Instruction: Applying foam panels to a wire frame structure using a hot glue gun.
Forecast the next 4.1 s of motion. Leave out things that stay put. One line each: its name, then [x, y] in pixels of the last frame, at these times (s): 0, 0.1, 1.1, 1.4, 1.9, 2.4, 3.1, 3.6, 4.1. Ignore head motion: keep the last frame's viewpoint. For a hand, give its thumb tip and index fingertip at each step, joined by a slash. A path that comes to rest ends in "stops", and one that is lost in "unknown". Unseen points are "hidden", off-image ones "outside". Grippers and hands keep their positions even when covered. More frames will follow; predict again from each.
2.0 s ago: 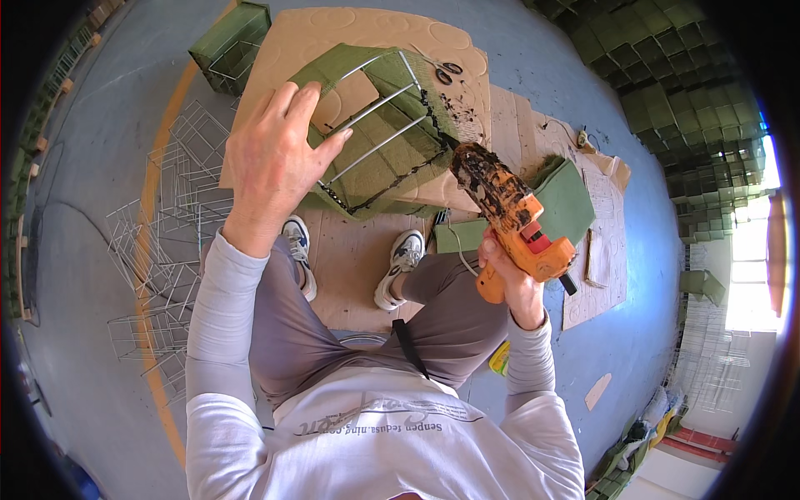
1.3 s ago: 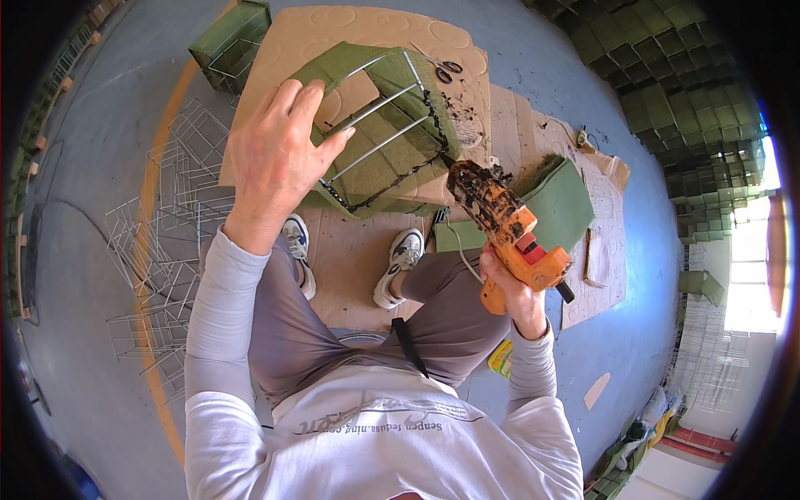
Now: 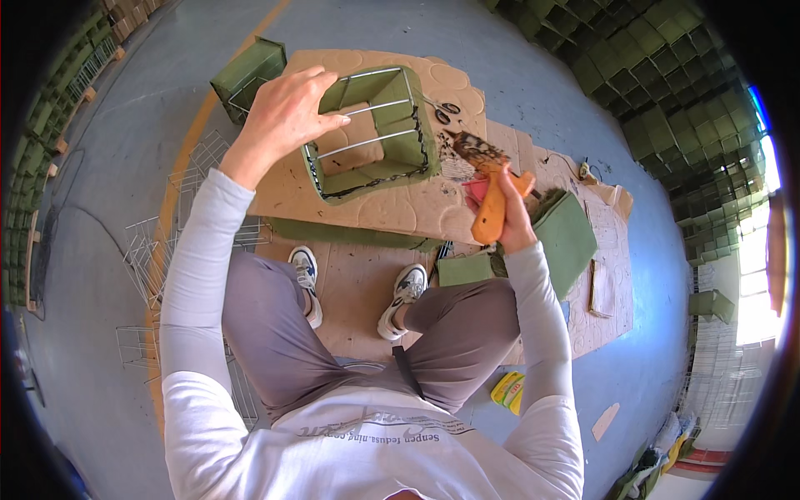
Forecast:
green fabric-covered wire frame basket: [370, 134] [372, 124] [353, 135] [368, 124] [362, 125] stops
orange hot glue gun: [490, 179] [479, 175] [454, 195] [471, 196] stops
left hand: [345, 112]/[333, 71] [344, 106]/[338, 66] [343, 112]/[347, 73] [325, 93]/[329, 71] [331, 174]/[345, 157] [340, 157]/[349, 143] [352, 147]/[355, 138] [305, 173]/[311, 156] [319, 153]/[326, 139]
right hand: [506, 168]/[488, 168] [490, 164]/[473, 167] [448, 181]/[450, 178] [434, 196]/[437, 186] [385, 204]/[368, 169] [385, 176]/[376, 142] [374, 149]/[373, 146] [401, 187]/[394, 160] [399, 169]/[388, 146]

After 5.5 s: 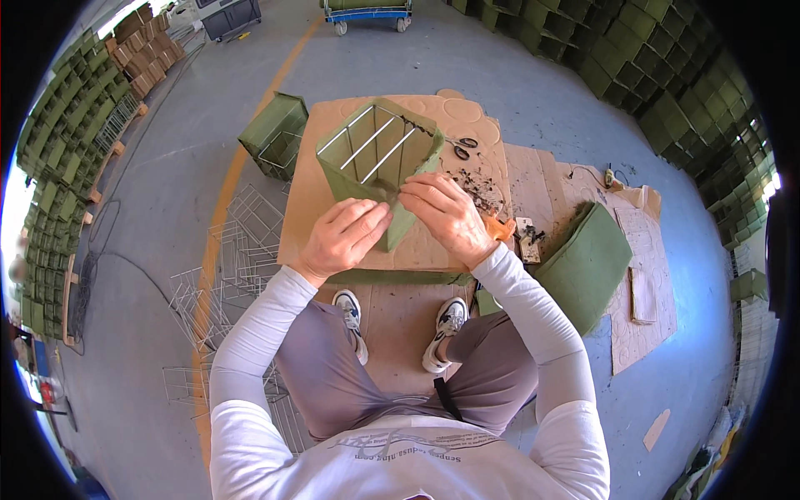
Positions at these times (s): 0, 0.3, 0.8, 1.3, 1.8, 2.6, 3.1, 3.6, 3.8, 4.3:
left hand: [373, 228]/[383, 216] [374, 220]/[384, 207] [390, 216]/[395, 200] [421, 195]/[426, 175] [351, 188]/[355, 175] [391, 192]/[395, 190] [347, 183]/[351, 171] [390, 193]/[396, 177] [397, 185]/[402, 172] [382, 194]/[390, 177]
right hand: [420, 217]/[407, 195] [413, 206]/[402, 188] [414, 205]/[405, 190] [439, 189]/[432, 176] [445, 194]/[436, 172] [414, 193]/[412, 192] [417, 192]/[411, 176] [403, 193]/[404, 187] [404, 185]/[407, 179] [414, 199]/[410, 185]

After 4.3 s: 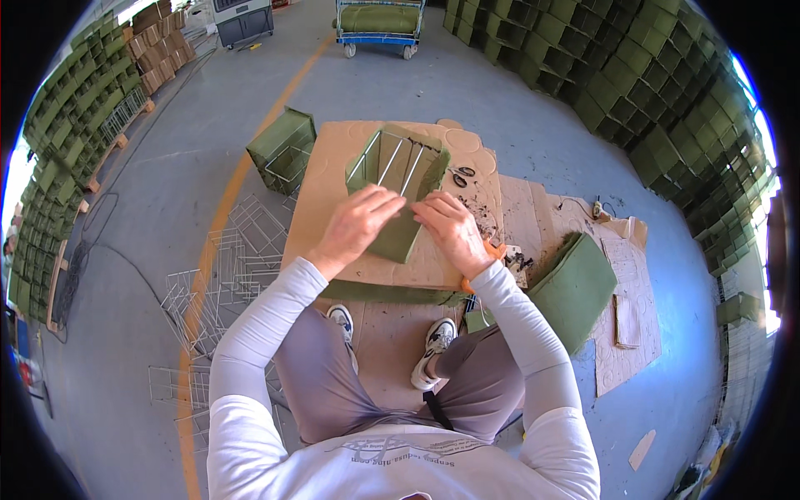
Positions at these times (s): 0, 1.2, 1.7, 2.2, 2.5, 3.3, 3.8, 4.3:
green fabric-covered wire frame basket: [396, 182] [389, 209] [385, 201] [392, 202] [395, 208] [393, 209] [392, 205] [391, 199]
left hand: [391, 214]/[400, 198] [357, 219]/[370, 211] [393, 239]/[396, 218] [402, 243]/[396, 235] [392, 227]/[387, 222] [391, 229]/[381, 225] [387, 223]/[382, 218] [386, 220]/[383, 217]
right hand: [419, 221]/[417, 207] [440, 170]/[426, 154] [429, 185]/[420, 175] [433, 189]/[426, 177] [431, 192]/[425, 182] [430, 197]/[426, 188] [420, 226]/[415, 209] [416, 237]/[405, 220]

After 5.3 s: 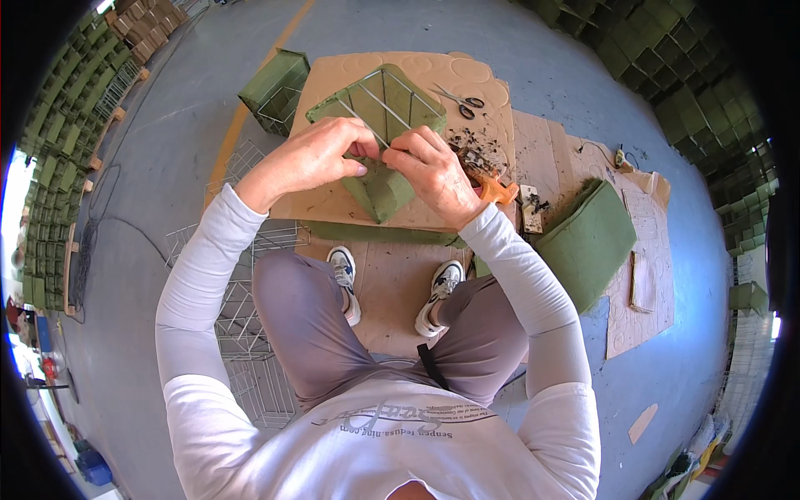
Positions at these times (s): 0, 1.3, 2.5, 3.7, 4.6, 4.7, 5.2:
green fabric-covered wire frame basket: [380, 131] [380, 146] [388, 133] [403, 134] [378, 127] [378, 127] [383, 137]
left hand: [364, 173]/[368, 160] [402, 168]/[403, 158] [380, 164]/[381, 157] [400, 162]/[402, 151] [362, 155]/[358, 147] [361, 152]/[357, 146] [367, 147]/[363, 144]
right hand: [405, 176]/[389, 159] [420, 159]/[411, 152] [395, 182]/[383, 170] [453, 152]/[439, 141] [386, 156]/[381, 147] [385, 154]/[380, 147] [435, 136]/[422, 120]

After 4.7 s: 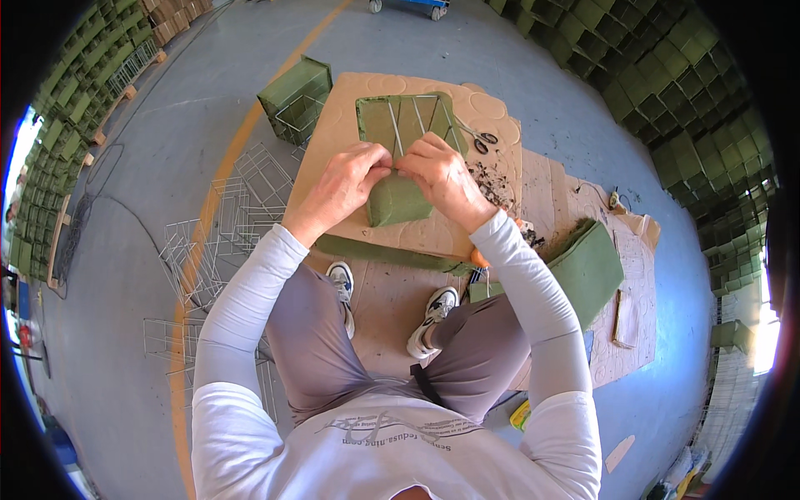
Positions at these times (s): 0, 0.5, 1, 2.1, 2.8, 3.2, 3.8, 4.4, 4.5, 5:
green fabric-covered wire frame basket: [405, 147] [411, 158] [408, 155] [401, 157] [404, 156] [400, 155] [394, 151] [397, 155] [394, 162] [414, 134]
left hand: [386, 170]/[383, 163] [393, 166]/[389, 162] [391, 162]/[391, 159] [371, 171]/[376, 159] [346, 143]/[348, 129] [363, 120]/[350, 98] [351, 112]/[336, 88] [359, 113]/[350, 97] [368, 118]/[348, 101] [371, 115]/[363, 117]
right hand: [408, 174]/[404, 167] [458, 164]/[449, 147] [443, 161]/[437, 153] [404, 171]/[408, 167] [422, 182]/[412, 163] [409, 186]/[401, 171] [403, 188]/[394, 174] [405, 190]/[404, 174] [437, 164]/[442, 146] [471, 140]/[449, 145]

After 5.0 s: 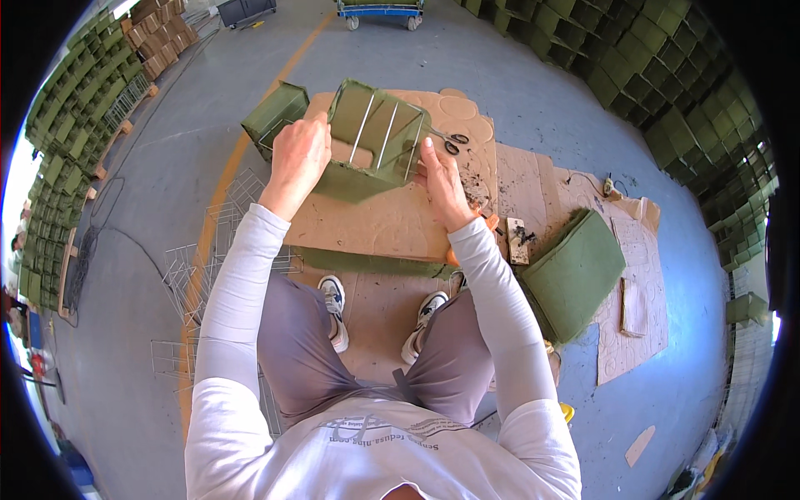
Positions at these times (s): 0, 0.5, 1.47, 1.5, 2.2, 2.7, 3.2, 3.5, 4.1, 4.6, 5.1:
green fabric-covered wire frame basket: [369, 141] [401, 171] [386, 180] [384, 181] [376, 199] stops
orange hot glue gun: [481, 225] [470, 225] [536, 218] [527, 232] [419, 322] [406, 329] [398, 326] [396, 319] [397, 322] [400, 321] [409, 325]
left hand: [325, 130]/[318, 133] [363, 156]/[358, 147] [347, 153]/[337, 145] [348, 157]/[337, 149] [338, 189]/[329, 178] [338, 189]/[330, 179] [331, 185]/[322, 177] [330, 183]/[323, 175] [325, 179]/[310, 189] [323, 181]/[310, 186] [327, 180]/[315, 184]
right hand: [425, 139]/[409, 148] [453, 243]/[473, 247] [531, 258]/[523, 221] [522, 272]/[512, 235] [400, 354]/[407, 328] [391, 359]/[399, 337] [384, 355]/[392, 333] [376, 348]/[387, 330] [380, 351]/[386, 325] [378, 351]/[384, 327] [385, 355]/[393, 335]

